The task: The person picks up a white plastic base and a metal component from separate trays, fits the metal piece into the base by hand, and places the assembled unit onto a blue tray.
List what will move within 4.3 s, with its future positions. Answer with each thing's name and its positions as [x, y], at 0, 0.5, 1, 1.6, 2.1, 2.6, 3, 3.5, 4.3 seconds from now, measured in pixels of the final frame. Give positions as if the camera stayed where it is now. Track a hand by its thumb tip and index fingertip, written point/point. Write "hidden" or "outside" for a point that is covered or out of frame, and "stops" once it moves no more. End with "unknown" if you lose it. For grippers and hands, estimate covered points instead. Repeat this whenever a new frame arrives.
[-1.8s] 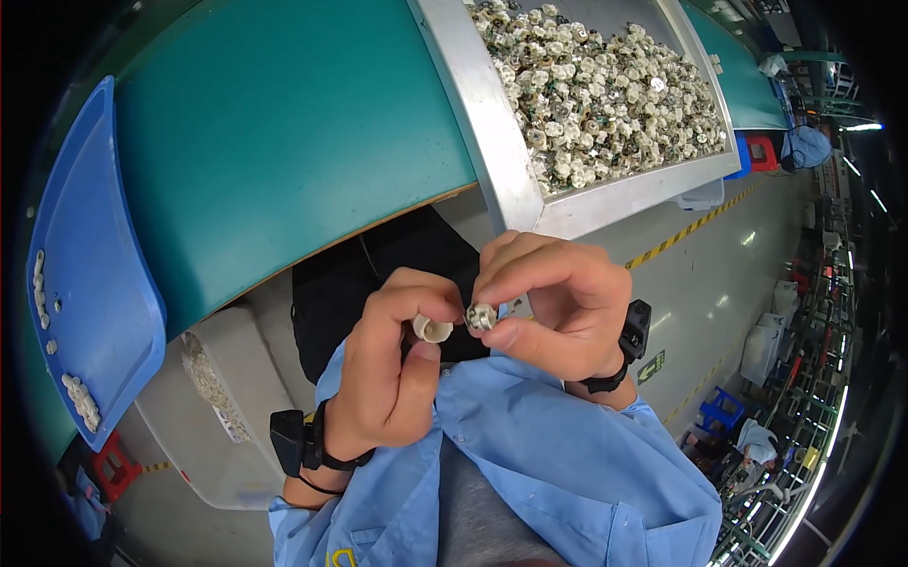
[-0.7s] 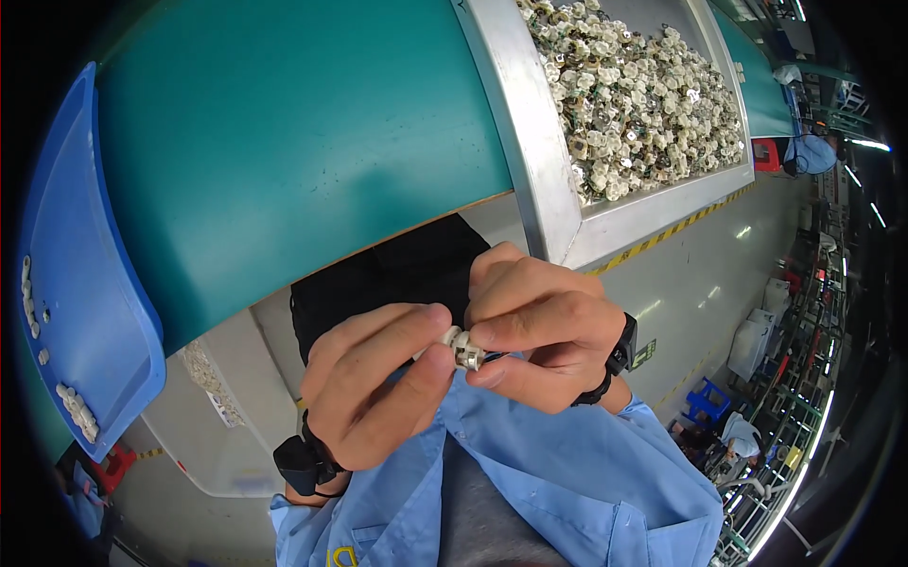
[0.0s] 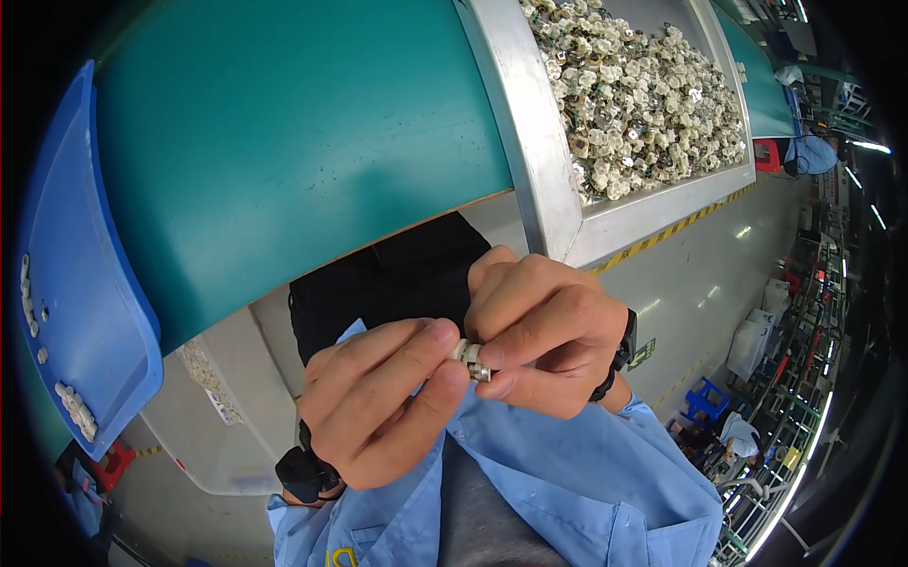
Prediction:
white plastic base: [458, 352] [427, 349] [346, 310] [376, 294] [348, 295] [344, 298] [347, 304] [345, 316] hidden
small metal component: [480, 366] [442, 351] [339, 291] [365, 274] [336, 274] [336, 275] [340, 283] [340, 297] hidden
left hand: [444, 357]/[456, 358] [427, 354]/[422, 342] [366, 319]/[331, 301] [386, 305]/[363, 288] [350, 306]/[329, 289] [346, 310]/[320, 294] [349, 315]/[325, 296] [345, 330]/[322, 303] [337, 335]/[331, 316]
right hand: [476, 389]/[492, 359] [447, 373]/[448, 339] [378, 303]/[350, 293] [385, 269]/[353, 295] [361, 266]/[319, 282] [361, 275]/[318, 282] [361, 281]/[315, 286] [360, 295]/[319, 295] [364, 329]/[355, 312]

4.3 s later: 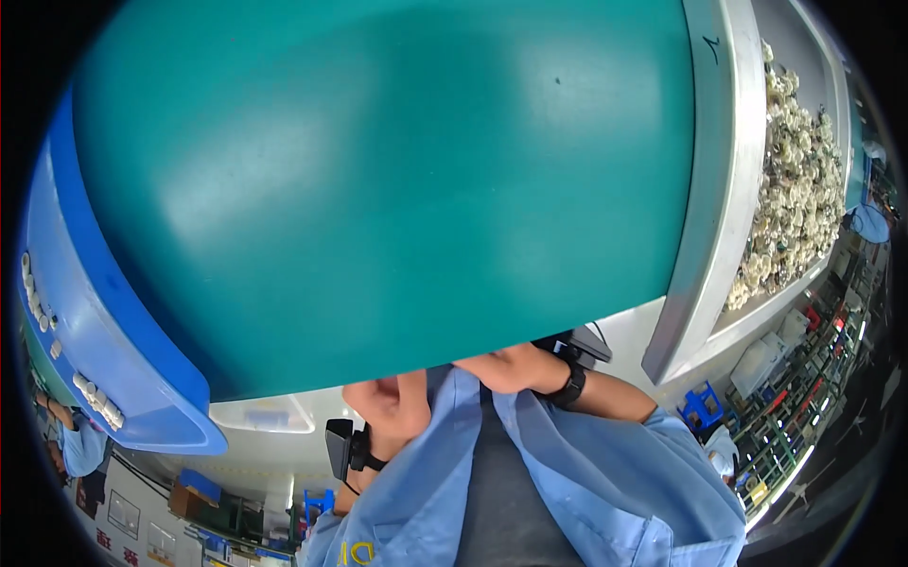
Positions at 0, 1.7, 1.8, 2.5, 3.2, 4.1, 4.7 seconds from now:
white plastic base: hidden [425, 348] [424, 348] [427, 344] [660, 458] hidden hidden
small metal component: hidden [427, 332] [426, 332] [425, 330] [658, 483] hidden hidden
left hand: [410, 348]/[404, 327] [440, 351]/[405, 308] [438, 355]/[403, 307] [439, 341]/[407, 303] [461, 427]/[457, 439] [367, 520]/[337, 566] [95, 429]/[89, 433]
right hand: [444, 353]/[438, 335] [456, 353]/[415, 377] [455, 352]/[415, 376] [457, 346]/[411, 360] [653, 479]/[655, 455] unknown

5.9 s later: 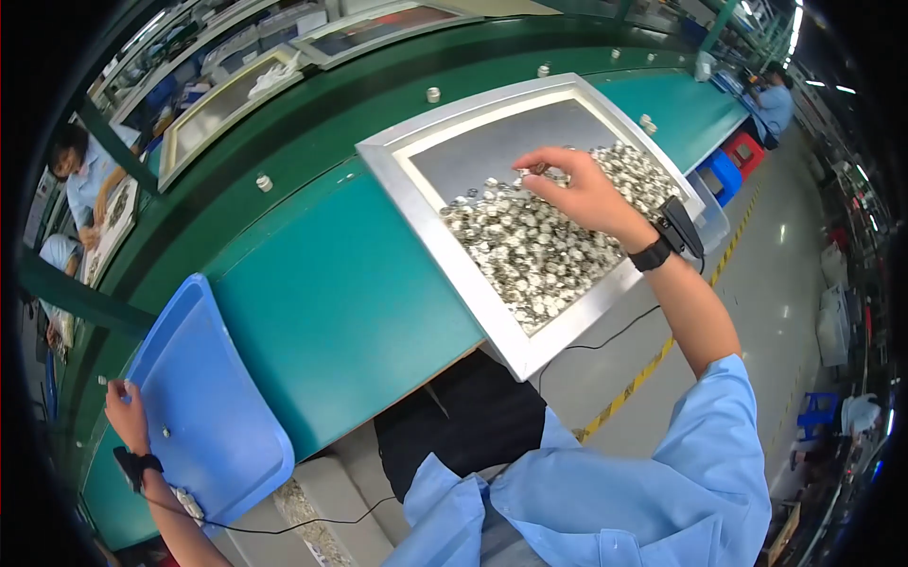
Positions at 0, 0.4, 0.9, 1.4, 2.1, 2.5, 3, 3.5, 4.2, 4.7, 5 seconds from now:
white plastic base: hidden [357, 451] [429, 461] [429, 460] [421, 448] [428, 439] [431, 448] [441, 457] [437, 444] [425, 434] [417, 421]
small metal component: [522, 174] [515, 317] [447, 451] [443, 450] [460, 429] [445, 433] [440, 444] [445, 455] [432, 433] [420, 425] [413, 414]
left hand: [133, 385]/[124, 383] [360, 456]/[349, 430] [441, 451]/[455, 445] [439, 452]/[453, 450] [431, 454]/[433, 435] [435, 441]/[413, 422] [447, 447]/[424, 446] [452, 452]/[437, 458] [426, 446]/[426, 436] [417, 431]/[445, 431] [414, 421]/[436, 427]
right hand: [537, 187]/[530, 174] [530, 326]/[507, 309] [459, 449]/[435, 442] [459, 450]/[453, 444] [470, 431]/[457, 419] [457, 431]/[447, 417] [446, 444]/[441, 429] [455, 453]/[444, 441] [444, 443]/[433, 423] [429, 439]/[417, 413] [423, 432]/[410, 400]

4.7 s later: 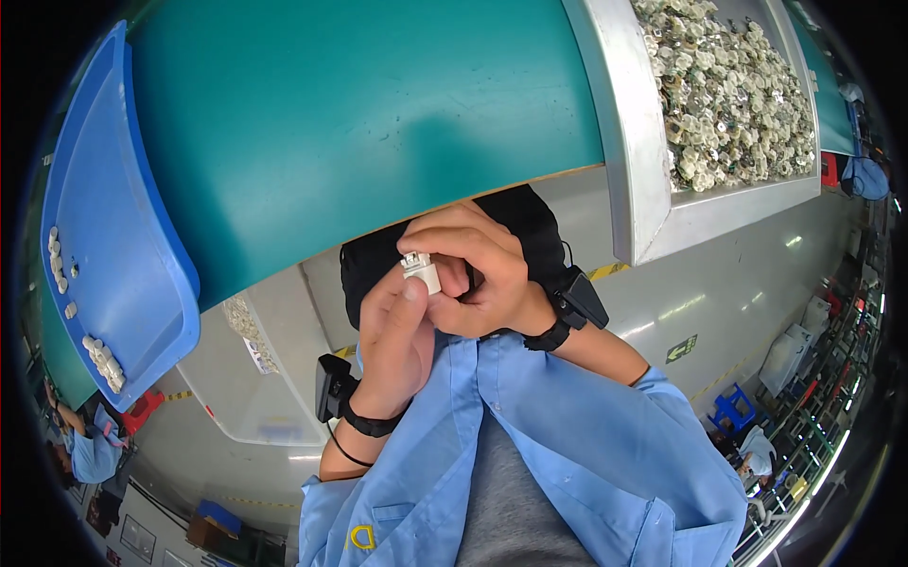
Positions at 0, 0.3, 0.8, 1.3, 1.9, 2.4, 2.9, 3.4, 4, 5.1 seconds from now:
white plastic base: [421, 279] [412, 258] [413, 263] [410, 243] [410, 226] [412, 218] [477, 385] [455, 353] [398, 257] [404, 238]
small metal component: [416, 261] [408, 240] [409, 245] [404, 227] [406, 211] [407, 204] [479, 377] [453, 339] [390, 235] [398, 224]
left hand: [409, 276]/[454, 281] [411, 260]/[441, 272] [405, 249]/[440, 262] [395, 228]/[438, 244] [396, 227]/[443, 242] [400, 230]/[441, 244] [485, 437]/[507, 383] [458, 395]/[494, 354] [380, 254]/[419, 259] [382, 245]/[419, 243]
right hand: [423, 286]/[415, 241] [415, 270]/[408, 213] [413, 280]/[406, 217] [417, 254]/[403, 209] [417, 247]/[405, 200] [422, 250]/[406, 201] [471, 406]/[492, 383] [473, 366]/[467, 350] [406, 270]/[401, 214] [411, 280]/[402, 220]

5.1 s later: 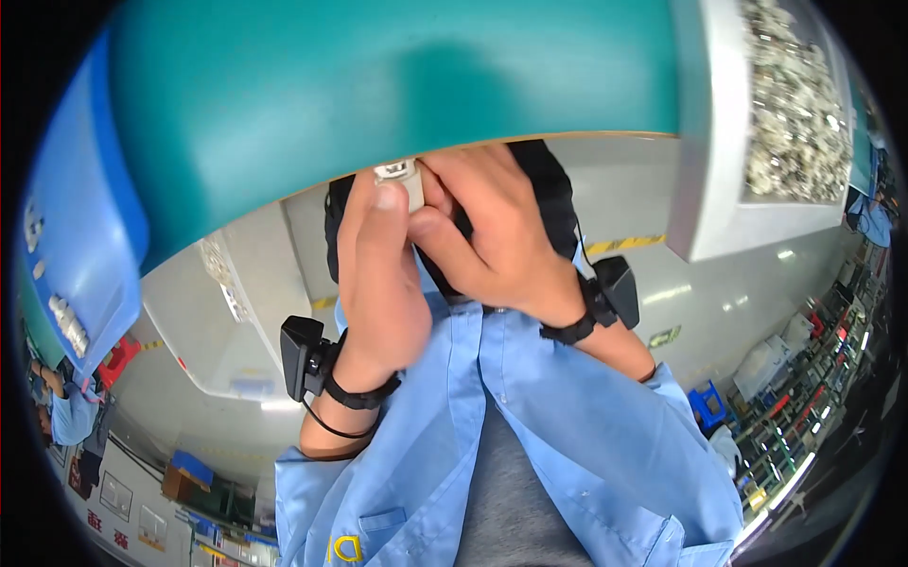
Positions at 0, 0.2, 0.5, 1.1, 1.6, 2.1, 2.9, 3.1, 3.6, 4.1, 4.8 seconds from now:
white plastic base: [402, 187] [392, 265] [399, 329] [311, 306] hidden hidden hidden hidden hidden hidden hidden
small metal component: [396, 169] [375, 237] [375, 277] [249, 149] hidden hidden hidden hidden hidden hidden hidden
left hand: [374, 193]/[421, 193] [386, 270]/[423, 244] [415, 374]/[433, 339] [362, 454]/[385, 370] unknown
right hand: [407, 239]/[402, 163] [499, 406]/[490, 294] outside outside outside unknown

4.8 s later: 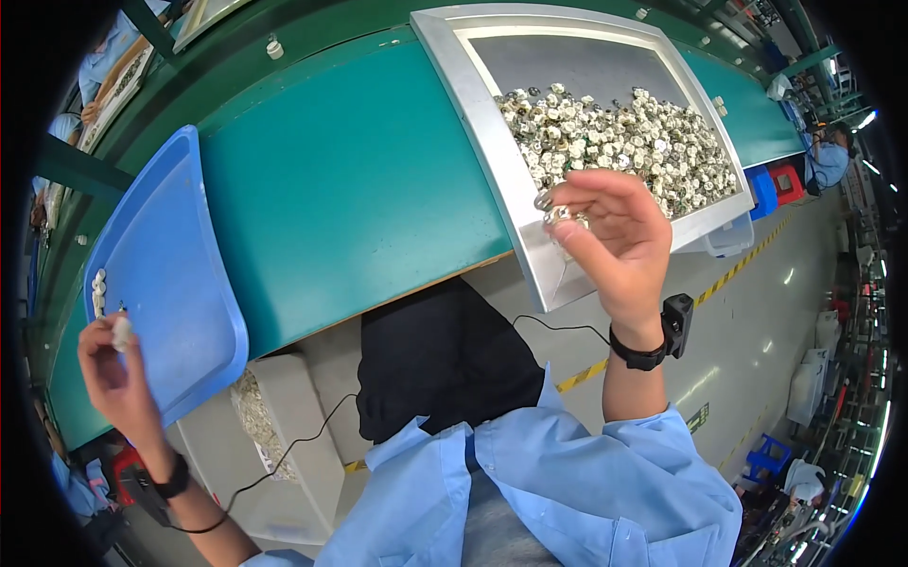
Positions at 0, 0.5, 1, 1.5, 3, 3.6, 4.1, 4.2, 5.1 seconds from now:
white plastic base: [122, 333] [421, 325] [418, 353] [418, 348] [417, 356] stops
small metal component: [556, 214] [474, 315] [454, 329] [464, 350] [445, 343] [443, 341] [450, 358] [452, 359] [431, 346]
left hand: [137, 330]/[122, 324] [436, 342]/[445, 312] [463, 349]/[462, 316] [468, 370]/[469, 326] [447, 360]/[450, 334] [448, 357]/[447, 327] [450, 373]/[449, 348] [446, 376]/[447, 345] [416, 367]/[410, 285]
right hand: [564, 222]/[566, 190] [490, 316]/[487, 296] [469, 341]/[466, 321] [469, 343]/[464, 335] [474, 348]/[448, 330] [461, 351]/[453, 337] [464, 369]/[455, 349] [465, 369]/[454, 346] [446, 351]/[433, 331]

